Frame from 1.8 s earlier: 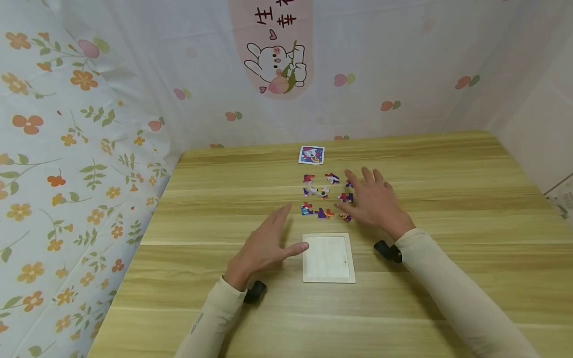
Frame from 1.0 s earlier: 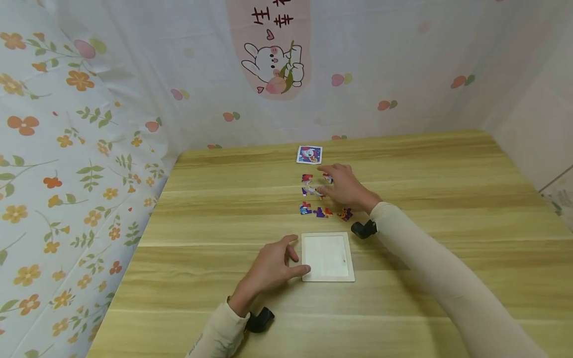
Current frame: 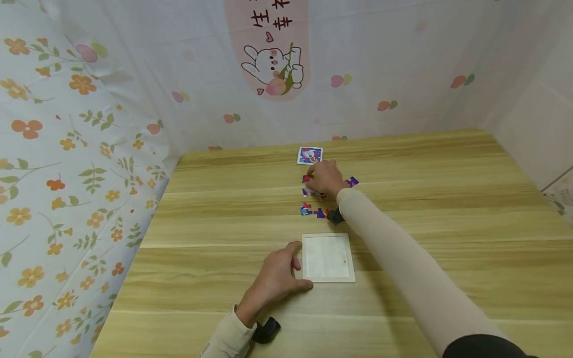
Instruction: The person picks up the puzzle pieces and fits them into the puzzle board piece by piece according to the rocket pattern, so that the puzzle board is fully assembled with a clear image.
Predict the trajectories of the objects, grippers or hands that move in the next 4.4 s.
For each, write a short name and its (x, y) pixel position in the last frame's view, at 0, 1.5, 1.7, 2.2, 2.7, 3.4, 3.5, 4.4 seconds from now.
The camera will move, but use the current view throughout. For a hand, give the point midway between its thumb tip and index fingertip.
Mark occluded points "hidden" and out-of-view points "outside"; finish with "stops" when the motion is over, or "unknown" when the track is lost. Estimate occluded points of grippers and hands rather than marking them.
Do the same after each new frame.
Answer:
pink and red corner puzzle piece: (307, 179) (314, 185) (314, 188) (311, 202) (313, 220) (312, 241) stops
right hand: (310, 180) (319, 182) (318, 186) (315, 198) (315, 216) (316, 237) stops

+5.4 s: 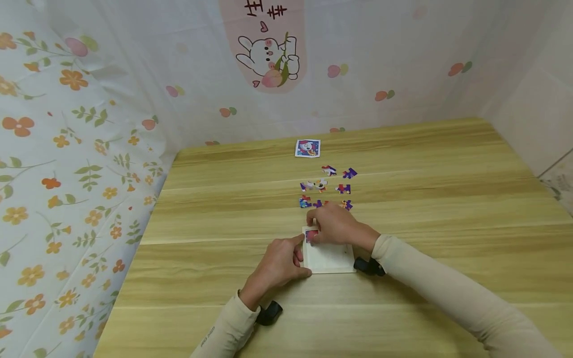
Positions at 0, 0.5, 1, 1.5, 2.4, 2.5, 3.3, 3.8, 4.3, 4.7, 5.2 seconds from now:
white and purple edge puzzle piece with red tip: (329, 170) (329, 170) (329, 170) (329, 170) hidden hidden (329, 169) (326, 168) (329, 173) (327, 178) (328, 191)
right hand: (313, 236) (312, 237) (317, 242) (314, 241) (322, 187) (323, 183) (335, 173) (335, 168) (338, 167) (333, 173) (334, 185)

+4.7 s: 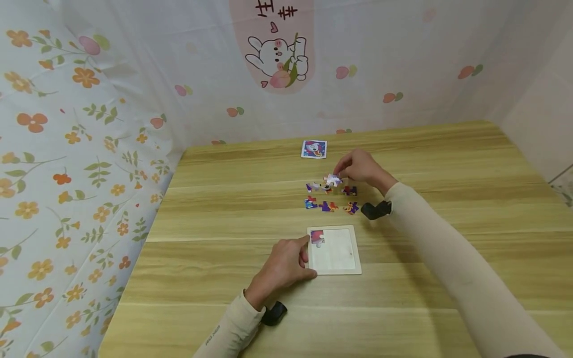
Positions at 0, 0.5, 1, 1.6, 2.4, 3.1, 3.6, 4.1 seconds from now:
white and purple edge puzzle piece with red tip: (333, 180) (334, 192) (333, 205) (334, 217) (335, 230) (332, 236) stops
right hand: (340, 175) (341, 187) (340, 198) (337, 210) (337, 223) (331, 231) stops

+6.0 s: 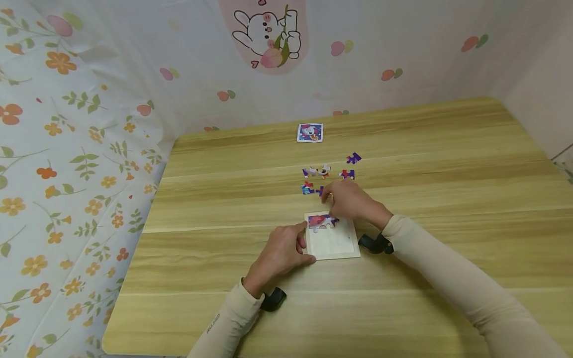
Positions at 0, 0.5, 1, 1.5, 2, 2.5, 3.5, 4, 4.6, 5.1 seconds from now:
dark purple corner puzzle piece: (354, 158) (354, 158) (354, 158) (354, 158) (354, 155) (353, 158) (350, 158) (349, 160) (348, 177) (344, 203)
right hand: (329, 209) (327, 217) (323, 222) (332, 201) (353, 159) (361, 159) (359, 157) (358, 157) (355, 172) (349, 197)

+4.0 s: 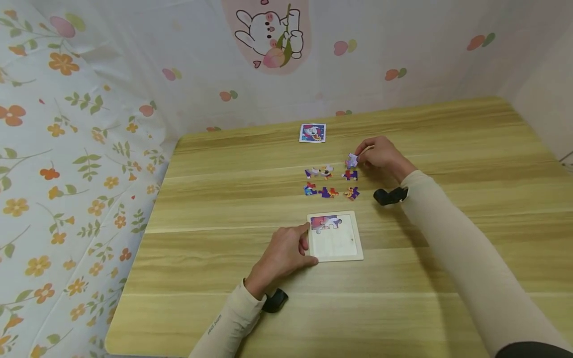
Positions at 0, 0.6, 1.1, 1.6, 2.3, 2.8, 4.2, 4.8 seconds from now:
dark purple corner puzzle piece: (352, 161) (351, 178) (346, 204) (345, 217) (344, 221) (343, 221) hidden (344, 222)
right hand: (361, 158) (358, 173) (352, 198) (350, 210) (351, 213) (351, 212) (327, 225) (328, 218)

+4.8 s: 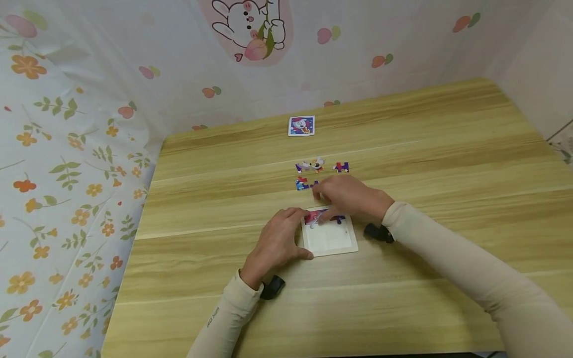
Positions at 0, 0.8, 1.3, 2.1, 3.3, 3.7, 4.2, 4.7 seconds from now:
white and lilac puzzle piece with purple edge: (303, 166) (303, 166) (302, 168) (305, 166) (319, 188) (322, 201) (319, 222) (315, 228)
right hand: (321, 212) (305, 165) (308, 167) (312, 162) (326, 185) (330, 196) (325, 217) (320, 222)

